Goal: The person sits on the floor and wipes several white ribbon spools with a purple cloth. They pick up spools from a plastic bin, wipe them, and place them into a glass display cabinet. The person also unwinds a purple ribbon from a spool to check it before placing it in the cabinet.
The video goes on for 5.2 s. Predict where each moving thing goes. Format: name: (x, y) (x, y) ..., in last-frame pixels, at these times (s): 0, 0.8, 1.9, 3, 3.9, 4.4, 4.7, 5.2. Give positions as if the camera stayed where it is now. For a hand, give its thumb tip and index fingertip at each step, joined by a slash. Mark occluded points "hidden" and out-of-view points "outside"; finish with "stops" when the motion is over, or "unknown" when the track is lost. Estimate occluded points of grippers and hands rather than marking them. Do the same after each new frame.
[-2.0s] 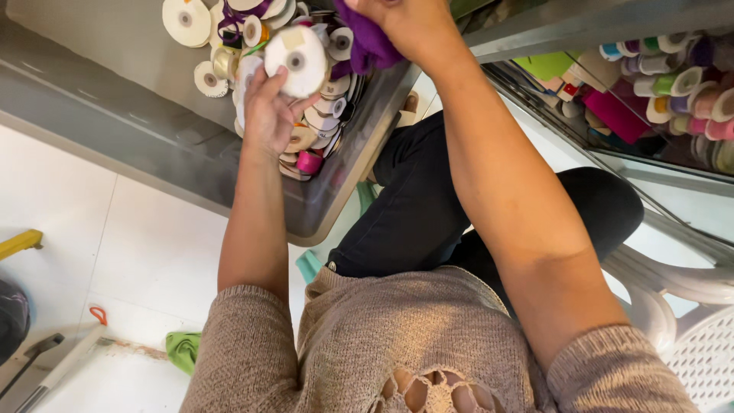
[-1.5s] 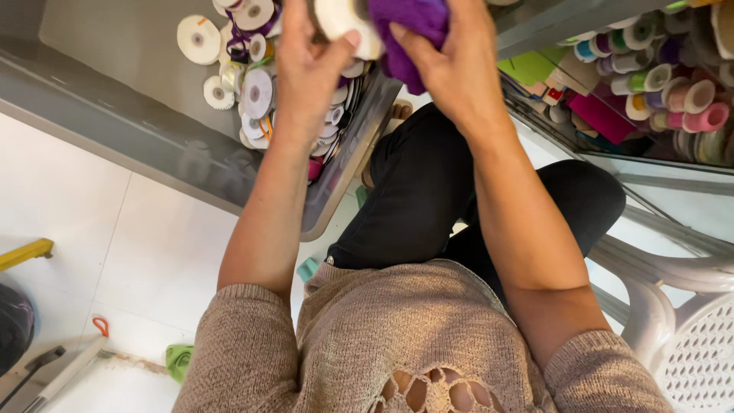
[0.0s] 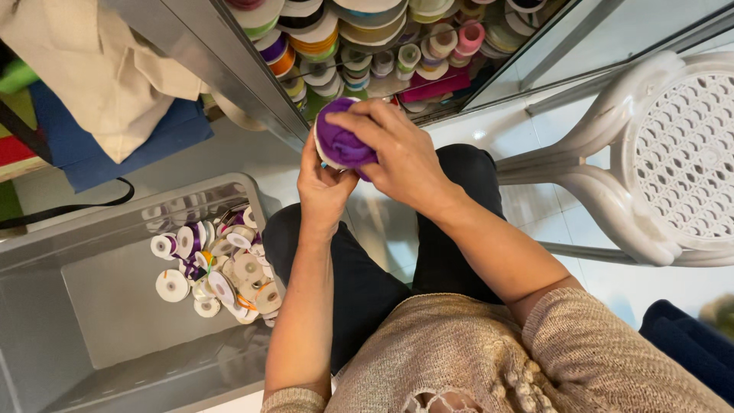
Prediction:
white ribbon spool: (339, 133) (353, 143) (343, 150) (343, 149) (348, 144) (337, 140) stops
purple cloth: (347, 138) (374, 124) (361, 130) (351, 129) (379, 129) (353, 166) (380, 149) (345, 150)
right hand: (355, 157)/(336, 121) (392, 141)/(363, 101) (377, 148)/(350, 114) (384, 148)/(337, 113) (394, 149)/(366, 116) (376, 182)/(337, 162) (397, 166)/(365, 142) (364, 169)/(330, 146)

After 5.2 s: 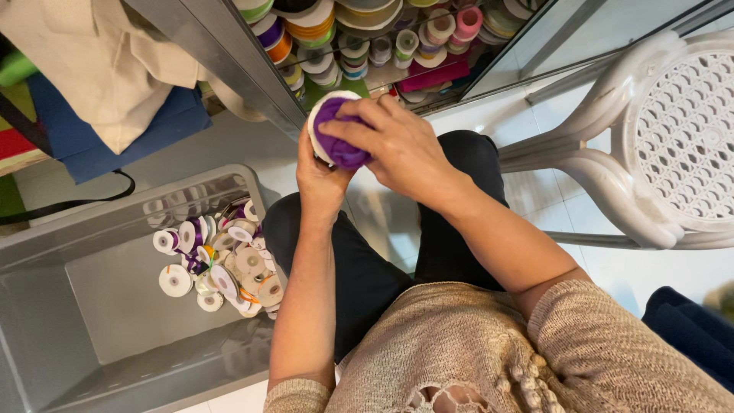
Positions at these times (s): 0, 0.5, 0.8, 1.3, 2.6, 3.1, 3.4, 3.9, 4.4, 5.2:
white ribbon spool: (336, 127) (338, 126) (340, 124) (409, 5) outside outside stops
purple cloth: (343, 133) (379, 118) (381, 113) (535, 7) outside outside outside outside outside outside
left hand: (364, 152)/(312, 111) (363, 153)/(310, 112) (364, 154)/(313, 111) (418, 58)/outside outside outside outside outside outside outside
right hand: (363, 153)/(328, 129) (394, 140)/(364, 109) (399, 143)/(368, 107) (508, 24)/outside outside outside outside outside outside outside

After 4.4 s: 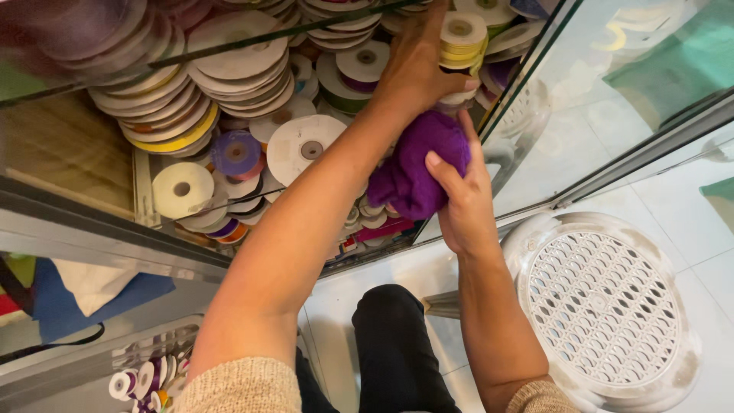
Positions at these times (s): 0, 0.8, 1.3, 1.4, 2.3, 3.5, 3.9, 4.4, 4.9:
purple cloth: (421, 166) (438, 143) (431, 101) (427, 93) (395, 199) (152, 372) (176, 361) (193, 356) (194, 338)
stack of small yellow ribbon spools: (462, 44) (451, 17) (451, 17) (451, 17) (451, 17) hidden hidden hidden hidden
white spool of purple ribbon: (147, 379) (147, 379) (147, 379) (147, 379) (147, 379) (147, 379) (147, 379) (144, 378) (127, 380)
left hand: (470, 90)/outside (434, 80)/(432, 65) (421, 43)/(425, 48) (410, 30)/(423, 30) (348, 136)/(361, 106) outside (166, 378)/(158, 382) (149, 380)/(156, 392) (141, 388)/(132, 398)
right hand: (433, 155)/(462, 114) (431, 139)/(464, 89) (426, 89)/(431, 76) (422, 80)/(422, 66) (362, 217)/(381, 142) (120, 396)/(128, 350) (146, 378)/(141, 334) (159, 369)/(162, 323) (159, 348)/(171, 310)

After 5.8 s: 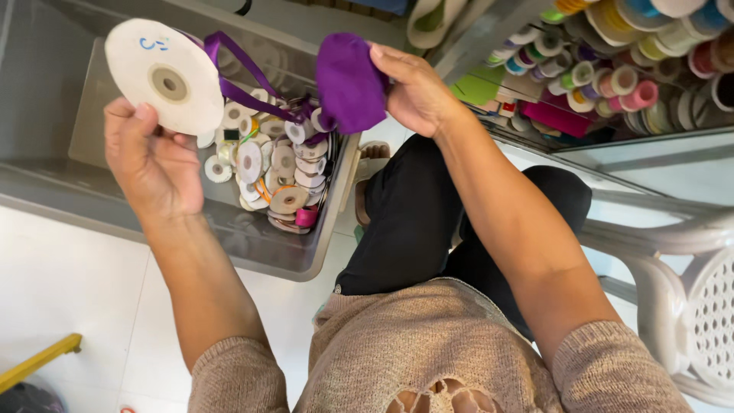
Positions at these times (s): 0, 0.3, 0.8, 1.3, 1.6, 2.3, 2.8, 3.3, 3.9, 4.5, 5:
purple cloth: (350, 83) (347, 92) (376, 117) (502, 137) stops
white spool of purple ribbon: (165, 78) (233, 93) (298, 64) outside outside (560, 26) (555, 46) (679, 114) (588, 107) (589, 126) (597, 156)
left hand: (151, 108)/(141, 115) (200, 118)/(185, 120) (245, 64)/(239, 58) (636, 94)/(634, 18) (672, 67)/(655, 33) (495, 57)/(493, 25) (503, 67)/(478, 20) (596, 112)/(585, 46) (533, 110)/(529, 72) (498, 117)/(503, 92) (515, 132)/(519, 121)
right hand: (369, 56)/(349, 43) (349, 86)/(348, 65) (399, 119)/(388, 104) (691, 124)/outside outside outside (644, 148)/(664, 122) (560, 180)/(637, 98) (567, 161)/(617, 104) (597, 147)/(599, 128) (589, 148)/(582, 146)

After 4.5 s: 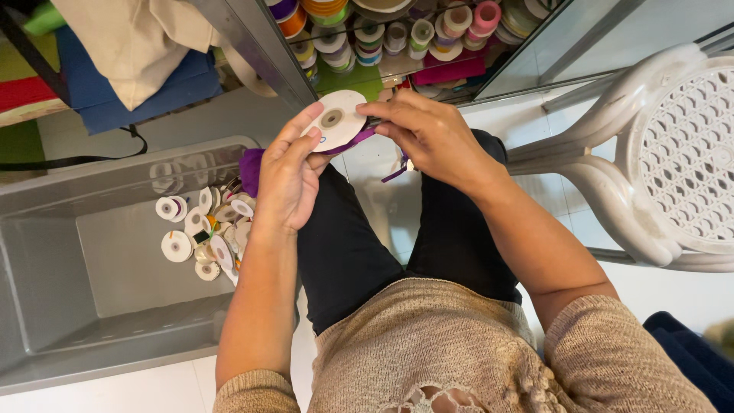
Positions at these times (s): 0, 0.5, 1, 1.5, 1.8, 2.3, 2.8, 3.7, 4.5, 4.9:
white spool of purple ribbon: (335, 120) (352, 141) (352, 149) (337, 149) (331, 149) (320, 134) (314, 113) (336, 107) (329, 145) (328, 133)
left hand: (316, 133)/(317, 108) (325, 142)/(339, 125) (354, 161)/(349, 143) (325, 161)/(308, 136) (313, 159)/(292, 134) (295, 146)/(280, 131) (291, 131)/(282, 119) (339, 135)/(308, 97) (307, 133)/(288, 95) (293, 125)/(273, 91)
right hand: (375, 123)/(359, 110) (376, 125)/(369, 127) (375, 130)/(372, 133) (406, 138)/(401, 127) (420, 138)/(415, 135) (407, 143)/(404, 139) (391, 147)/(387, 144) (375, 133)/(390, 107) (398, 143)/(394, 140) (399, 141)/(388, 140)

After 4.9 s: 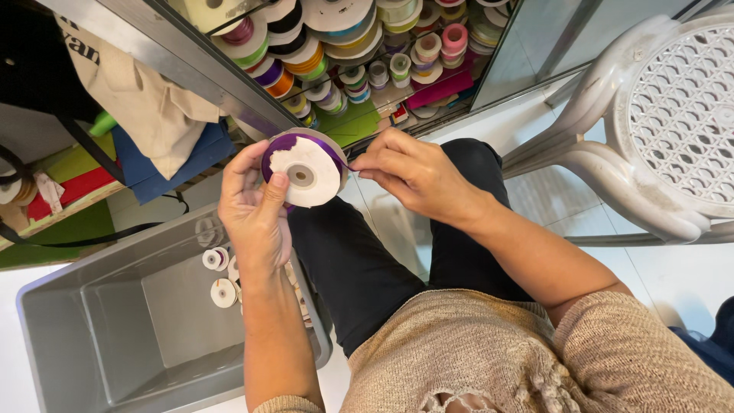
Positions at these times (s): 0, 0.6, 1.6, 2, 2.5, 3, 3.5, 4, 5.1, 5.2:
white spool of purple ribbon: (304, 170) (304, 155) (320, 176) (311, 166) (309, 161) (322, 165) (331, 181) (320, 165) (353, 187) (349, 184)
left hand: (277, 169)/(258, 145) (282, 165)/(254, 144) (300, 173)/(283, 147) (289, 168)/(267, 146) (286, 168)/(262, 151) (316, 168)/(278, 144) (328, 179)/(300, 147) (308, 166)/(281, 144) (339, 182)/(325, 155) (332, 179)/(318, 152)
right hand: (361, 165)/(351, 166) (354, 171)/(347, 169) (373, 165)/(373, 167) (361, 173)/(360, 172) (358, 176)/(357, 179) (367, 170)/(367, 170) (373, 171)/(374, 171) (363, 174)/(360, 173) (385, 159)/(382, 153) (382, 159)/(380, 155)

